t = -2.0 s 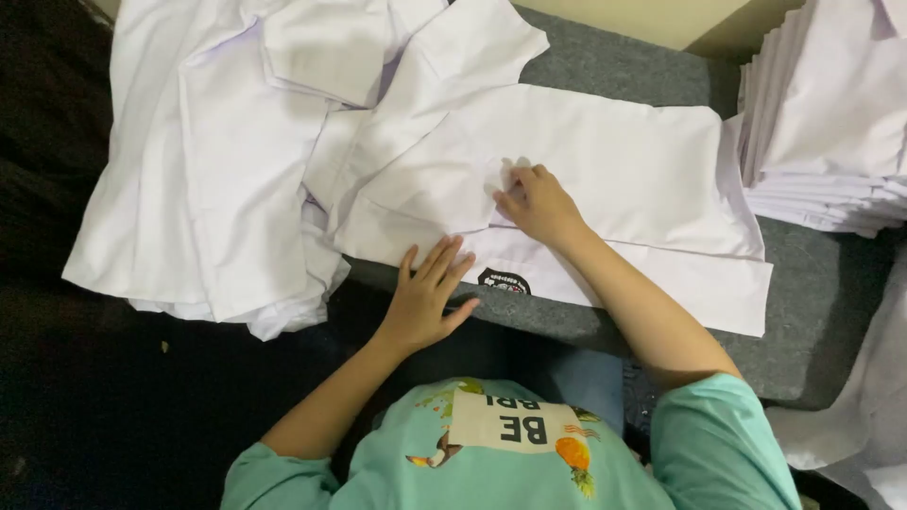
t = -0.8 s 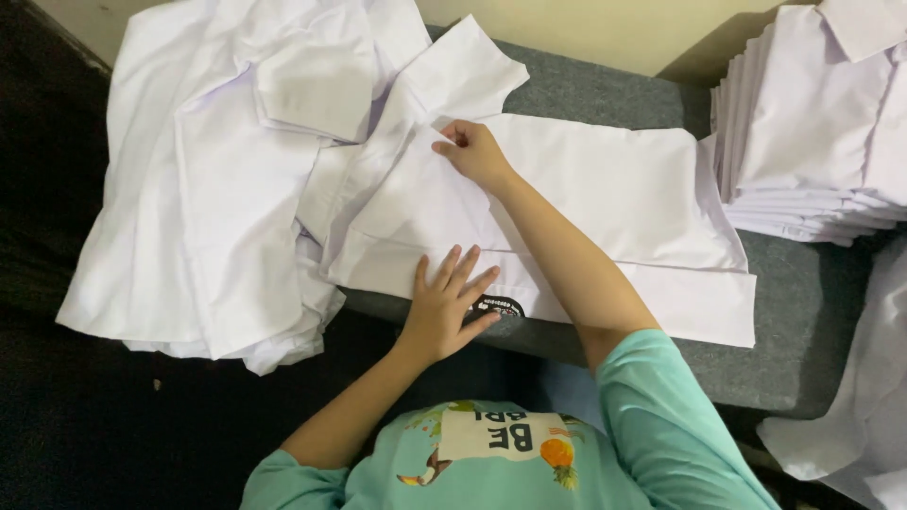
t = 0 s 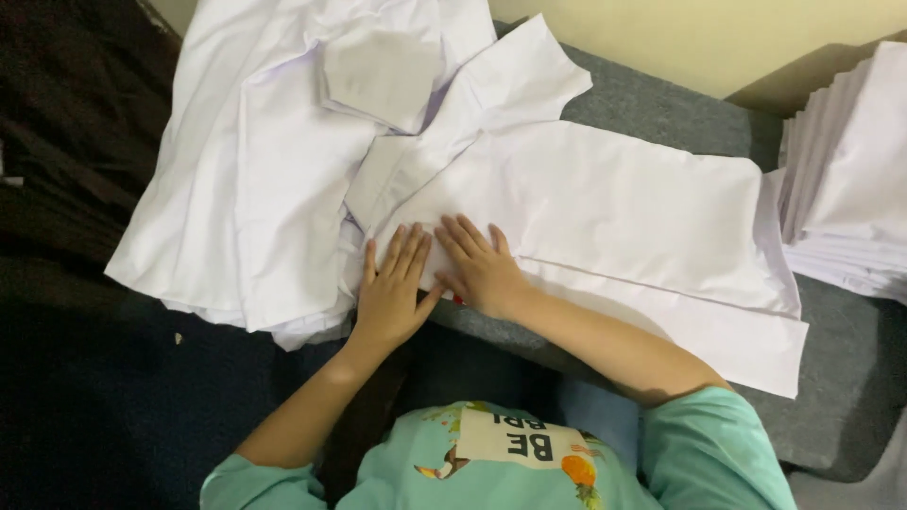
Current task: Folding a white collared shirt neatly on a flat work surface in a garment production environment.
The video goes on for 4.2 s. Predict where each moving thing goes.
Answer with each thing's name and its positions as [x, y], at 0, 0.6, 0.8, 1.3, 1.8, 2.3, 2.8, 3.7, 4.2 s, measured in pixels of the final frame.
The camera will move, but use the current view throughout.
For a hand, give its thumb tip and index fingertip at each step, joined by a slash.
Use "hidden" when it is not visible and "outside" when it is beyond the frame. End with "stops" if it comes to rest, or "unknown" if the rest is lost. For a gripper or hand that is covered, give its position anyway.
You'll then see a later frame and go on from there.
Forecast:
left hand: [445, 286]/[430, 237] [378, 266]/[365, 255] [376, 263]/[366, 257] [368, 258]/[369, 240] [371, 257]/[370, 250] [373, 254]/[372, 247] [368, 256]/[366, 252] [367, 263]/[369, 240] [369, 255]/[371, 237]
right hand: [441, 276]/[437, 232] [444, 277]/[438, 239] [442, 283]/[431, 254] [443, 284]/[430, 250] [440, 279]/[427, 239] [440, 280]/[426, 239] [441, 279]/[426, 239] [446, 278]/[437, 231] [464, 193]/[463, 163]

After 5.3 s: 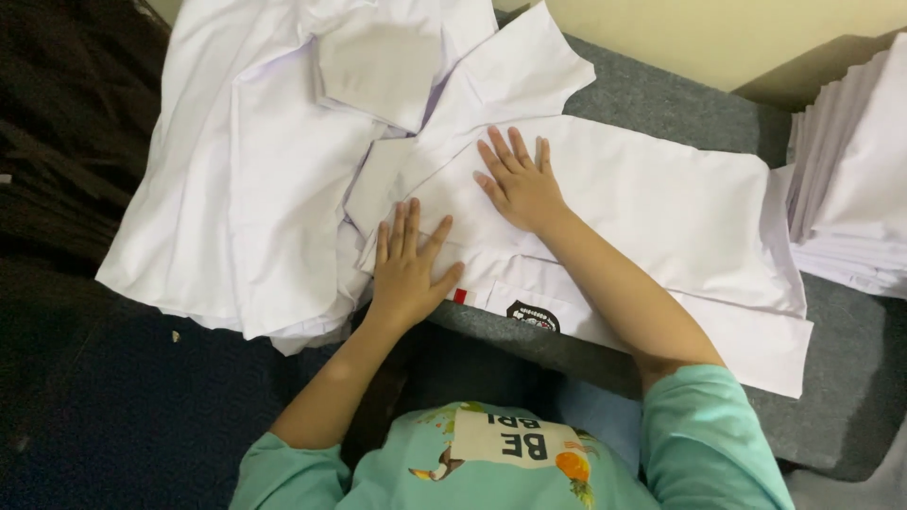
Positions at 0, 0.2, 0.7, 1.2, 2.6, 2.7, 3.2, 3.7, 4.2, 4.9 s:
white collared shirt with black badge: [564, 229] [564, 229] [564, 229] [564, 229] [558, 243] [554, 250] [571, 252] [564, 251] [561, 248] [573, 260]
left hand: [461, 268]/[449, 218] [463, 269]/[467, 227] [494, 280]/[508, 254] [528, 301]/[534, 259] [360, 253]/[364, 282] [354, 257]/[346, 293] [509, 156]/[494, 127] [482, 96]/[470, 74] [469, 91]/[461, 74] [408, 112]/[420, 91]
right hand: [479, 179]/[479, 144] [471, 244]/[475, 198] [515, 331]/[531, 277] [680, 323]/[699, 292] [786, 389]/[800, 423] [771, 398]/[786, 432] [774, 259]/[775, 239] [760, 202]/[754, 191] [773, 206]/[764, 193] [860, 252]/[849, 242]

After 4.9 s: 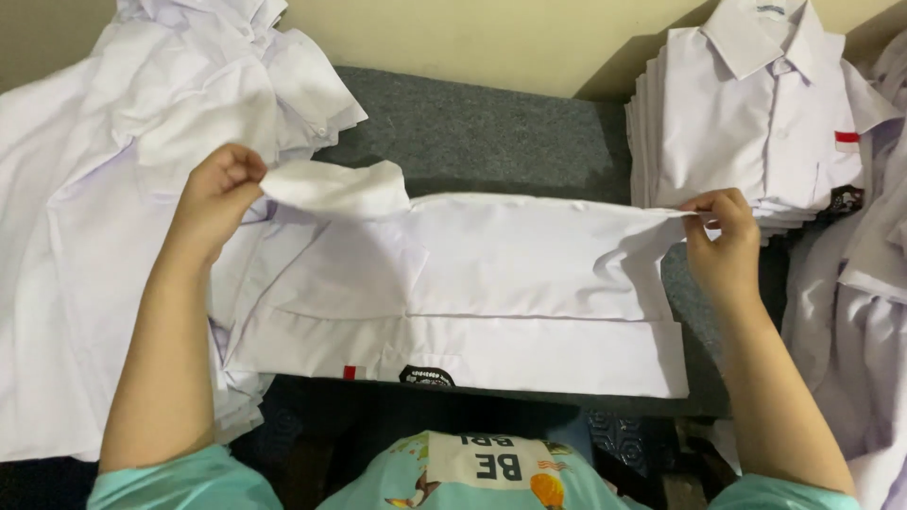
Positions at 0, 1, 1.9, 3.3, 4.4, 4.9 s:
white collared shirt with black badge: [453, 290] [466, 315] [468, 304] [481, 305] stops
left hand: [258, 191]/[262, 169] [286, 323]/[311, 296] [274, 215]/[281, 228] [381, 223]/[346, 218] [428, 288]/[425, 244] [400, 256]/[370, 221]
right hand: [695, 219]/[683, 213] [660, 268]/[661, 267] [677, 239]/[673, 251] [650, 247]/[659, 243] [641, 272]/[663, 251] [581, 261]/[582, 237]

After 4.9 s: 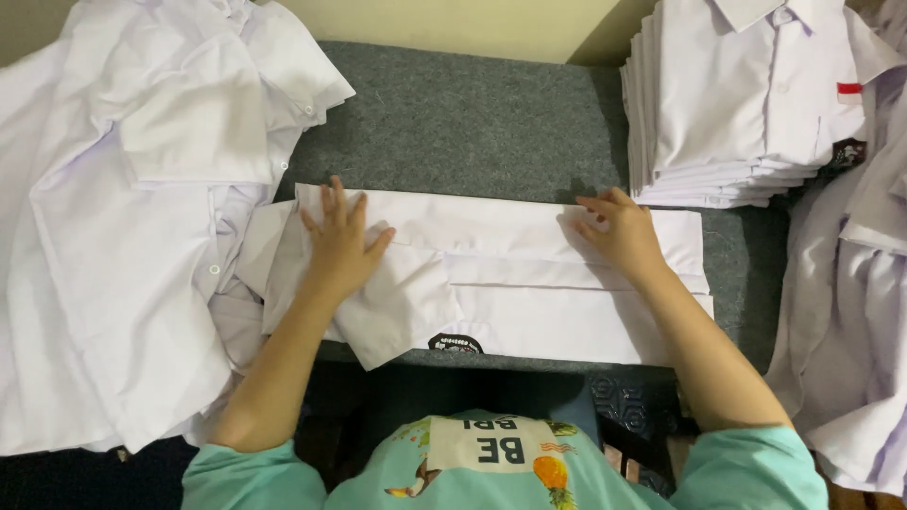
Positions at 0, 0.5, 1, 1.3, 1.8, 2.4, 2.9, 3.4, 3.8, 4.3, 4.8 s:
left hand: [394, 232]/[362, 198] [559, 297]/[561, 248] [354, 231]/[332, 206] [346, 238]/[323, 212] [385, 250]/[362, 222] [365, 249]/[347, 230] [363, 250]/[347, 231] [363, 252]/[346, 232] [364, 251]/[346, 230] [376, 250]/[358, 226] [293, 218]/[292, 211]
right hand: [578, 229]/[578, 204] [606, 163]/[627, 105] [534, 254]/[541, 221] [669, 245]/[687, 225] [558, 251]/[570, 223] [630, 249]/[656, 216] [677, 264]/[703, 249] [646, 258]/[665, 242] [667, 264]/[699, 246] [594, 245]/[611, 220] [606, 247]/[648, 211]

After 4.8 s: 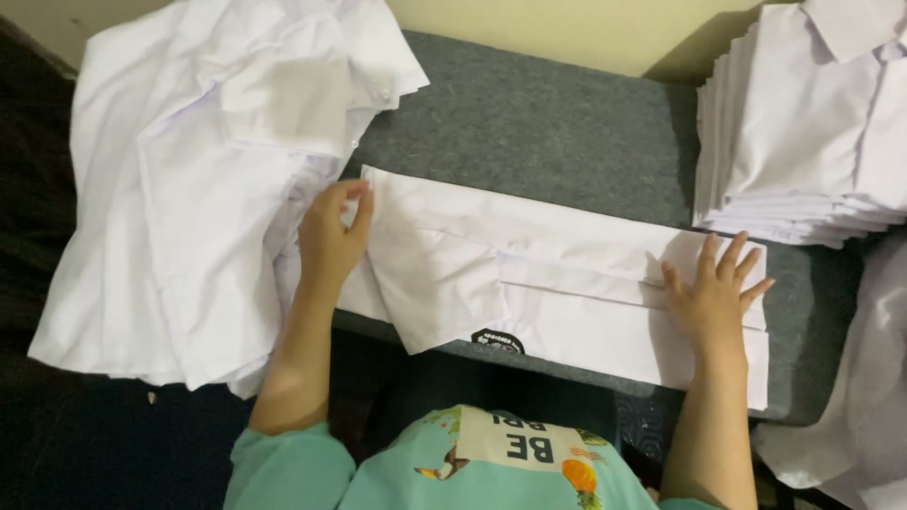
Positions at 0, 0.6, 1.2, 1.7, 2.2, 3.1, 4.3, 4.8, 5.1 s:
left hand: [367, 193]/[365, 187] [368, 164]/[379, 161] [377, 173]/[353, 175] [370, 161]/[356, 153] [369, 166]/[359, 152] [373, 166]/[355, 144] [380, 204]/[371, 174] [409, 260]/[409, 236] [421, 305]/[413, 234]
right hand: [666, 266]/[715, 236] [610, 273]/[634, 245] [610, 274]/[633, 247] [612, 274]/[634, 247] [615, 274]/[635, 246] [650, 262]/[668, 244] [692, 269]/[749, 251] [421, 299]/[406, 253] [449, 331]/[424, 292]

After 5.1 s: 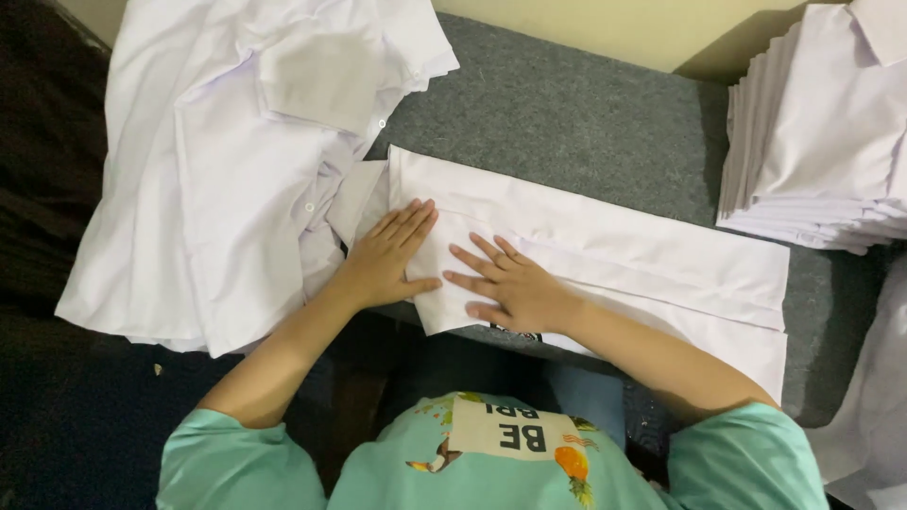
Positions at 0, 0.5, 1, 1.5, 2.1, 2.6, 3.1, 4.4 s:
left hand: [442, 287]/[437, 217] [450, 347]/[450, 284] [451, 267]/[454, 250] [520, 292]/[516, 241] [529, 303]/[511, 236] [567, 360]/[569, 301] [511, 268]/[521, 253] [466, 236]/[454, 205]
right hand: [470, 313]/[447, 274] [464, 305]/[447, 257] [460, 365]/[438, 310] [535, 258]/[535, 250] [523, 251]/[524, 250] [580, 157]/[590, 167] [546, 289]/[542, 274] [461, 193]/[453, 184]

